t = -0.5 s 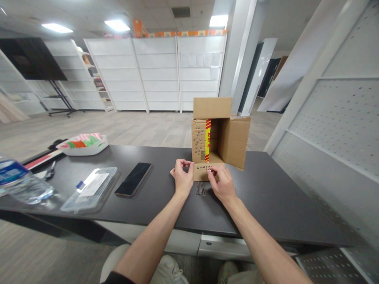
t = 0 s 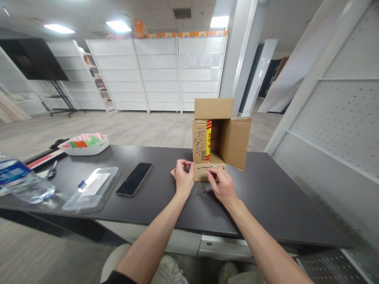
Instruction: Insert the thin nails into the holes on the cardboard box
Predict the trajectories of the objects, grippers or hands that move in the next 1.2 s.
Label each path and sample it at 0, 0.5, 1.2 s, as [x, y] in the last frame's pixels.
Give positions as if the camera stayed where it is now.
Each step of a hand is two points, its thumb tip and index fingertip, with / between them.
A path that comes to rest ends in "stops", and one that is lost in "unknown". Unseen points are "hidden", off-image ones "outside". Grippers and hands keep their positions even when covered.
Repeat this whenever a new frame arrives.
thin dark nail: [207, 170] [208, 172] [208, 181]
right hand: [209, 175]/[207, 173] [210, 176]/[209, 175] [212, 184]/[210, 182]

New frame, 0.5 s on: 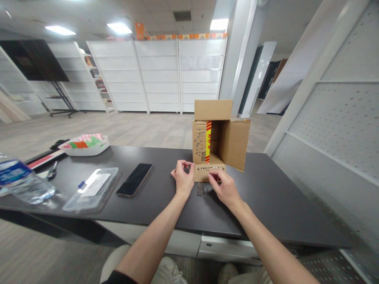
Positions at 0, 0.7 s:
thin dark nail: [208, 173] [208, 181]
right hand: [210, 177]/[209, 176] [212, 185]/[210, 183]

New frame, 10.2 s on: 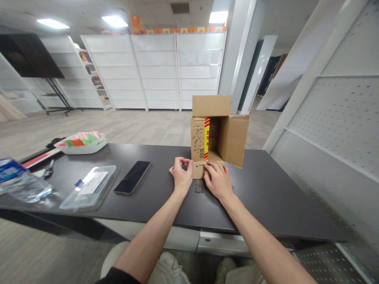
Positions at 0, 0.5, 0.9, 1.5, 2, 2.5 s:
right hand: [207, 172]/[204, 167] [208, 171]/[205, 167] [209, 171]/[206, 167] [212, 170]/[210, 167] stops

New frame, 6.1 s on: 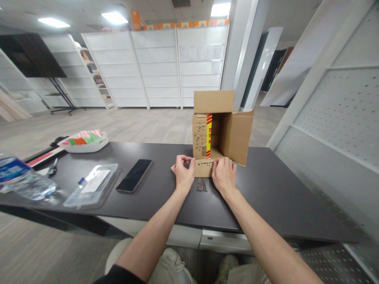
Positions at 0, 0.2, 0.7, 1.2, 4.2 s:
thin dark nail: [214, 163] [214, 163] [213, 162] [214, 162] [206, 184]
right hand: [216, 163]/[217, 164] [215, 164]/[216, 164] [216, 163]/[216, 163] [216, 163]/[216, 162] [210, 187]/[207, 187]

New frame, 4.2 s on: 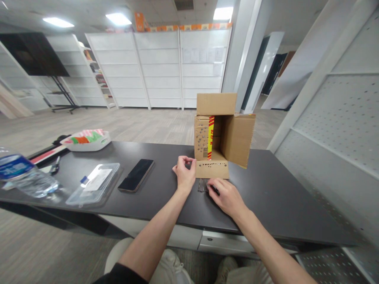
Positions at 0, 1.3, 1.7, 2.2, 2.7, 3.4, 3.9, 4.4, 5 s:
right hand: [211, 188]/[208, 188] [211, 192]/[207, 190] [211, 193]/[207, 192] [213, 194]/[204, 191] [212, 193]/[203, 191] [211, 193]/[204, 191] [212, 186]/[208, 185] [215, 181]/[211, 177] [214, 172]/[211, 165]

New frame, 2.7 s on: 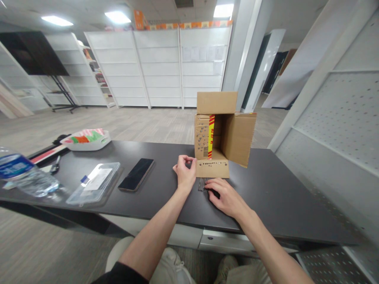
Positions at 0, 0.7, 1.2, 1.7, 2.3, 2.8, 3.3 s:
right hand: [212, 193]/[204, 190] [211, 192]/[204, 190] [213, 185]/[208, 184] [216, 180]/[211, 177] [215, 171]/[211, 165] [215, 167]/[212, 157] [215, 167]/[213, 158]

